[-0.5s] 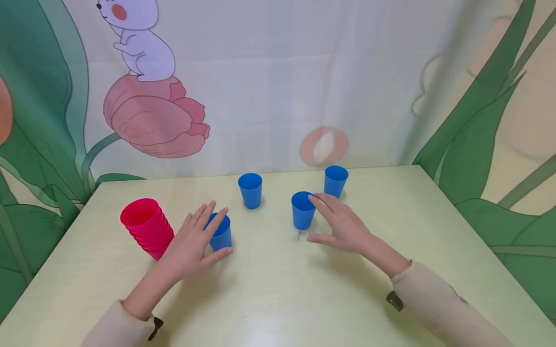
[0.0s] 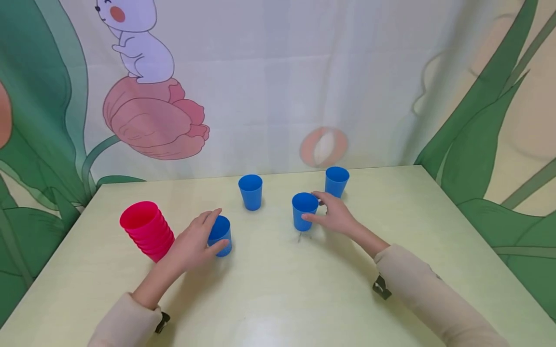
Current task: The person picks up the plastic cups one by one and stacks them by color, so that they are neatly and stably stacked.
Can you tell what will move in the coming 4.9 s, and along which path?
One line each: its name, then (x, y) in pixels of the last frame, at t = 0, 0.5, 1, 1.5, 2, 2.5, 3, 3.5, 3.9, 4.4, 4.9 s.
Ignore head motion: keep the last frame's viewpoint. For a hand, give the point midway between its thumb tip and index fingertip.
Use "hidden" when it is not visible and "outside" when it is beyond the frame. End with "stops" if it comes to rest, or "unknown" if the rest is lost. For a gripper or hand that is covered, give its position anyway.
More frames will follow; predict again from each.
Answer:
blue plastic cup: (221, 235) (227, 231) (234, 227) (253, 220) (272, 209) (256, 200) (240, 207) (256, 211) (268, 208) (293, 204) (307, 200)
blue plastic cup: (304, 211) (313, 215) (323, 223) (323, 226) (302, 226) (271, 230) (292, 236) (312, 228) (321, 228) (326, 229) (326, 231)
right hand: (305, 202) (313, 205) (322, 212) (323, 216) (321, 221) (284, 219) (286, 228) (309, 221) (318, 223) (323, 221) (325, 216)

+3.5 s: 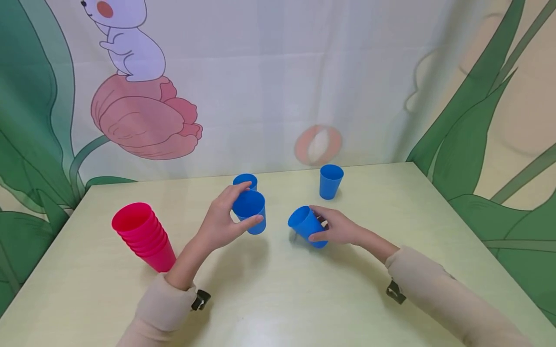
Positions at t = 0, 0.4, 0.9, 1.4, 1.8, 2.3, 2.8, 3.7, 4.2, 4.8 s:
blue plastic cup: (251, 211) (263, 208) (288, 203) (303, 199) (316, 204) (322, 213) (323, 220) stops
blue plastic cup: (308, 227) (317, 226) (322, 227) (322, 229) (321, 232) stops
left hand: (258, 198) (268, 195) (291, 190) (305, 186) (318, 193) (323, 202) (306, 199) (255, 178) stops
right hand: (305, 220) (314, 221) (319, 219) (321, 214) stops

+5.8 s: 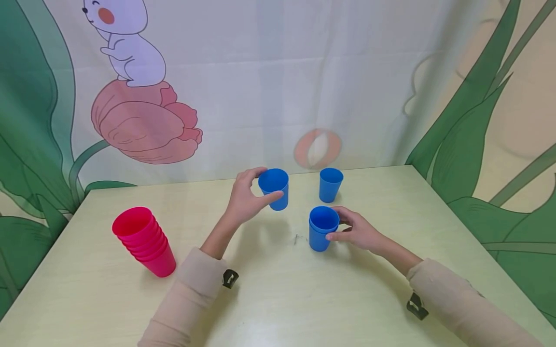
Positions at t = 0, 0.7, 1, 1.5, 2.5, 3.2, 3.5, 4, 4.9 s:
blue plastic cup: (275, 189) (298, 191) (312, 196) (318, 204) (325, 218) stops
left hand: (274, 179) (296, 184) (309, 187) (315, 193) (317, 195) (317, 176) (323, 176) (327, 176) (328, 175)

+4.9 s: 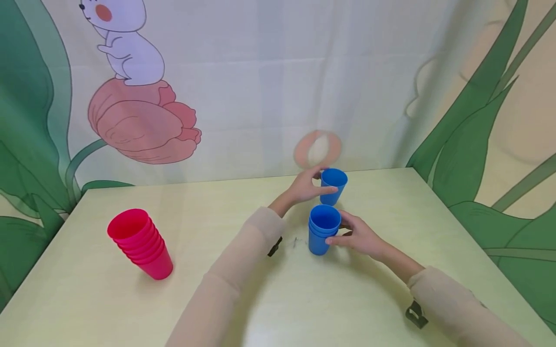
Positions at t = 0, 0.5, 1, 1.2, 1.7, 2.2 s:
blue plastic cup: (332, 187) (325, 184) (317, 182) (315, 180) (320, 186) (321, 201)
left hand: (328, 177) (322, 173) (315, 170) (313, 169) (316, 174) (319, 186)

